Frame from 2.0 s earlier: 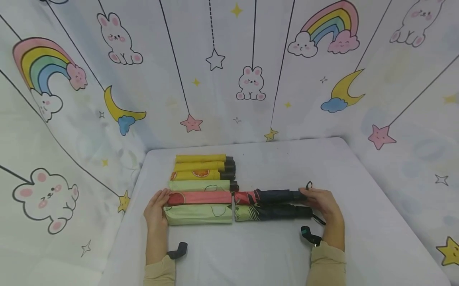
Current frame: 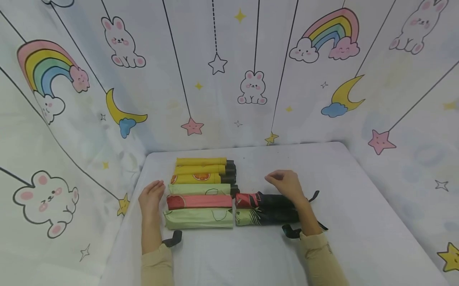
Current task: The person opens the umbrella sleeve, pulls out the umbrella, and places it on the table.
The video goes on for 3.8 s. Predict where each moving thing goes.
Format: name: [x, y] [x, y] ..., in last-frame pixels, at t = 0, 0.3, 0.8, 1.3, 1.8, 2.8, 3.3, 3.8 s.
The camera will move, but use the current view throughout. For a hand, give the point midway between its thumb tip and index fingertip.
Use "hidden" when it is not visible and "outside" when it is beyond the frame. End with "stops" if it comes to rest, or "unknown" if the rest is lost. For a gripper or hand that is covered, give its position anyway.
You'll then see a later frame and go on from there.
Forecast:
right hand: [268, 178] [259, 177] [245, 178] [238, 184] [236, 188] [234, 185] [232, 182] [229, 180]

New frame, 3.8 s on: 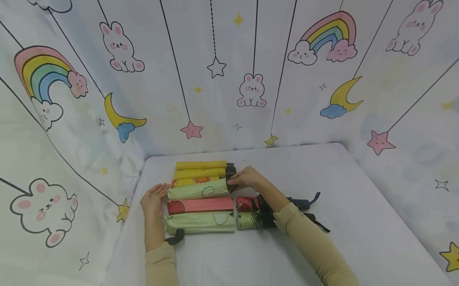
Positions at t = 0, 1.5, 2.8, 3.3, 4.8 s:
green and black folded umbrella: [232, 186] [234, 183] [238, 182] [240, 182] [247, 183]
right hand: [230, 183] [241, 180] [251, 178] [254, 177] [269, 178]

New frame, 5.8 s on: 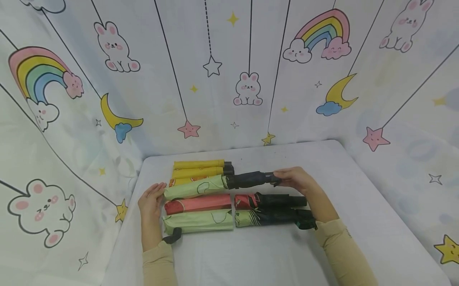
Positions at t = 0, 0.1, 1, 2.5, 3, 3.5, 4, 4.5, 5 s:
green and black folded umbrella: [247, 180] [248, 180] [252, 181] [262, 185] [265, 186] [267, 187] stops
right hand: [276, 175] [277, 174] [284, 176] [295, 180] [297, 182] [298, 184] stops

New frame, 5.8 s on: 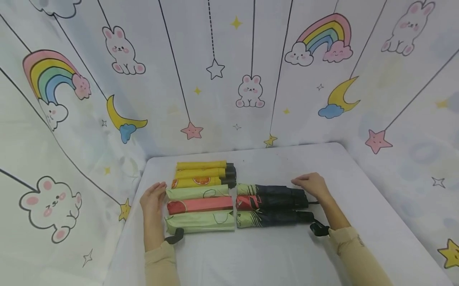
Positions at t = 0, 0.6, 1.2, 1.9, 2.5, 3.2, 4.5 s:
left hand: [162, 185] [161, 178] [169, 177] [170, 178] [171, 178] [171, 179] [167, 181]
right hand: [296, 181] [278, 175] [261, 173] [247, 173] [238, 180] [235, 185] [229, 175]

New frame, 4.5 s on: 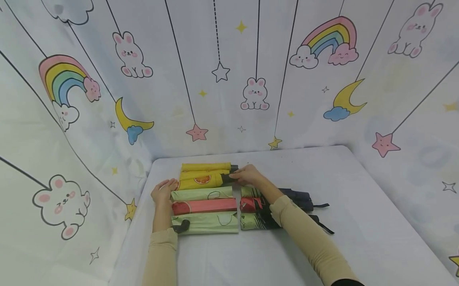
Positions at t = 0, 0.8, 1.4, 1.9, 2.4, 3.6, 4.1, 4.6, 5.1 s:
yellow and black folded umbrella: [229, 179] [229, 177] [231, 175] [232, 174] [234, 173] [238, 173] [240, 173] stops
right hand: [233, 176] [236, 174] [240, 171] [243, 169] [248, 169] [254, 169] [259, 168] [262, 168] [266, 167]

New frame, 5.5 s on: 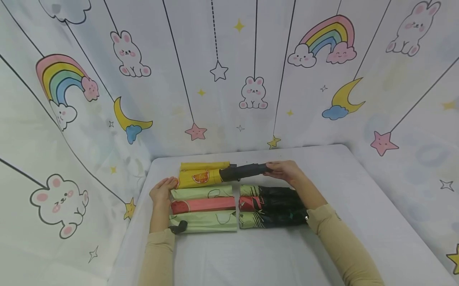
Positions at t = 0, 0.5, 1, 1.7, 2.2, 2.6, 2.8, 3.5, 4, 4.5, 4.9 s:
yellow and black folded umbrella: [245, 172] [247, 172] [249, 171] [251, 172] [254, 171] [256, 172] [258, 172] [264, 175] [269, 176] [271, 179] [272, 180]
right hand: [268, 165] [273, 166] [276, 165] [279, 165] [282, 165] [287, 166] [289, 166] [295, 169] [301, 172] [302, 176] [303, 178]

